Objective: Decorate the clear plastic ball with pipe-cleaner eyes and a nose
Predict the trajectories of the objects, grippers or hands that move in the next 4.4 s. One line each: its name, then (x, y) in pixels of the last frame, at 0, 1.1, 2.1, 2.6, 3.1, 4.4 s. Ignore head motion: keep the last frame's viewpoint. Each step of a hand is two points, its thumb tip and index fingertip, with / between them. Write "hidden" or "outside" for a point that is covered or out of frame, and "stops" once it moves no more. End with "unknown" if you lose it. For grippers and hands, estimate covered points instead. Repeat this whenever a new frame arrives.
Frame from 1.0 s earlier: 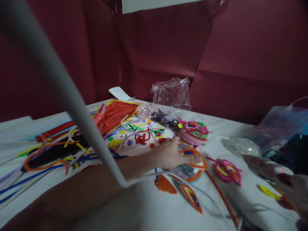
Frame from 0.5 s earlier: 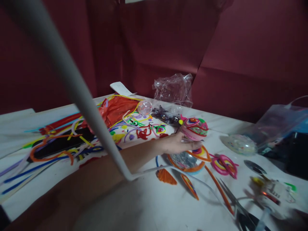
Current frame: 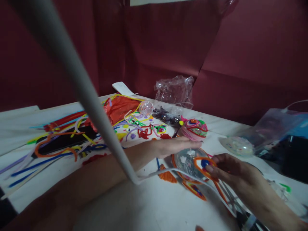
clear plastic ball with orange and blue pipe-cleaner rim: (189, 164) (195, 163) (194, 163) (194, 163) (191, 161) (190, 158)
orange pipe-cleaner eye with blue pupil: (206, 167) (213, 168) (210, 167) (207, 167) (203, 163) (198, 158)
left hand: (204, 148)/(202, 147) (201, 174)/(193, 146) (209, 169)/(196, 144) (202, 162)/(189, 139) (199, 158)/(192, 139) (193, 154)/(185, 135)
right hand: (205, 164)/(208, 166) (215, 165)/(218, 174) (209, 162)/(211, 170) (209, 164)/(211, 164) (202, 172)/(213, 178) (205, 167)/(206, 151)

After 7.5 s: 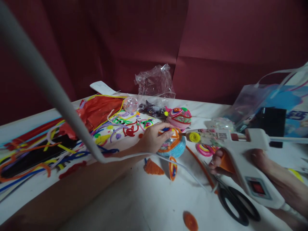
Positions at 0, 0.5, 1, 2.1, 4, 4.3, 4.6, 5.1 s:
white hot glue gun: hidden (238, 156) (242, 159) (246, 164) (277, 186) stops

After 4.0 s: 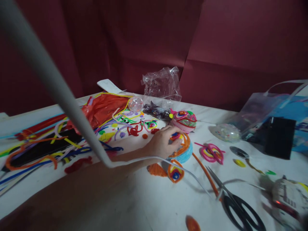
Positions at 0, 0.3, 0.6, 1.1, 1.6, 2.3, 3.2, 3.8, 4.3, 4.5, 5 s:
clear plastic ball with orange and blue pipe-cleaner rim: (181, 148) (181, 148) (181, 148) (181, 150) (182, 151) (183, 151) (181, 153) (182, 154) (178, 153) stops
orange pipe-cleaner eye with blue pupil: (179, 139) (179, 138) (178, 138) (179, 138) (179, 139) (181, 140) (183, 146) stops
left hand: (179, 139)/(185, 134) (179, 140)/(185, 134) (179, 140)/(185, 135) (180, 139)/(186, 135) (181, 141)/(187, 135) (184, 145)/(178, 117) (183, 143)/(176, 123) (185, 148)/(178, 125) (175, 120)/(175, 123) (167, 112)/(174, 120) (177, 119)/(179, 122)

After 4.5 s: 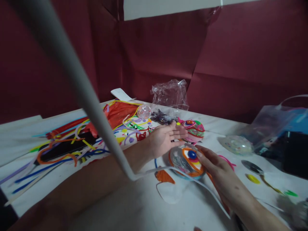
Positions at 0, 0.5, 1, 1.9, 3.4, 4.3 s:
left hand: (176, 121)/(183, 128) (185, 128)/(188, 131) (184, 124)/(184, 136) (182, 137)/(184, 135) (160, 120)/(158, 124) (167, 119)/(162, 122)

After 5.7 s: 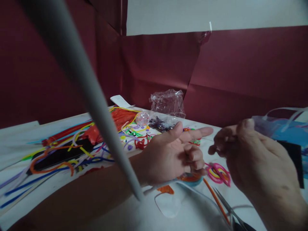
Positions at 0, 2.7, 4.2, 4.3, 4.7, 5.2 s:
clear plastic ball with orange and blue pipe-cleaner rim: (192, 178) (192, 178) (189, 170) (188, 170) (190, 171) (189, 166)
orange pipe-cleaner eye with blue pupil: hidden (189, 160) (193, 164) (193, 164) (193, 164) (190, 161)
left hand: (183, 121)/(217, 133) (212, 161)/(203, 142) (192, 160)/(184, 146) (192, 161)/(184, 145) (191, 160)/(181, 145) (190, 155)/(178, 143)

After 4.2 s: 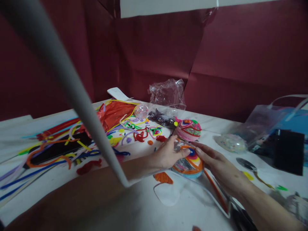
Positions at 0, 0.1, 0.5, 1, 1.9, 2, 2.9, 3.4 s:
orange pipe-cleaner eye with blue pupil: (193, 155) (193, 155) (193, 155) (189, 152) (195, 159) (195, 158) (196, 156) (202, 163)
left hand: (191, 151)/(184, 137) (191, 152)/(183, 136) (190, 151)/(181, 136) (189, 146)/(178, 135) (188, 150)/(177, 138) (187, 150)/(177, 139) (188, 150)/(177, 140) (195, 159)/(184, 141)
right hand: (195, 146)/(187, 141) (194, 147)/(187, 142) (199, 147)/(189, 141) (201, 150)/(189, 140) (211, 151)/(189, 142) (202, 151)/(189, 141) (215, 156)/(194, 143) (200, 166)/(194, 144)

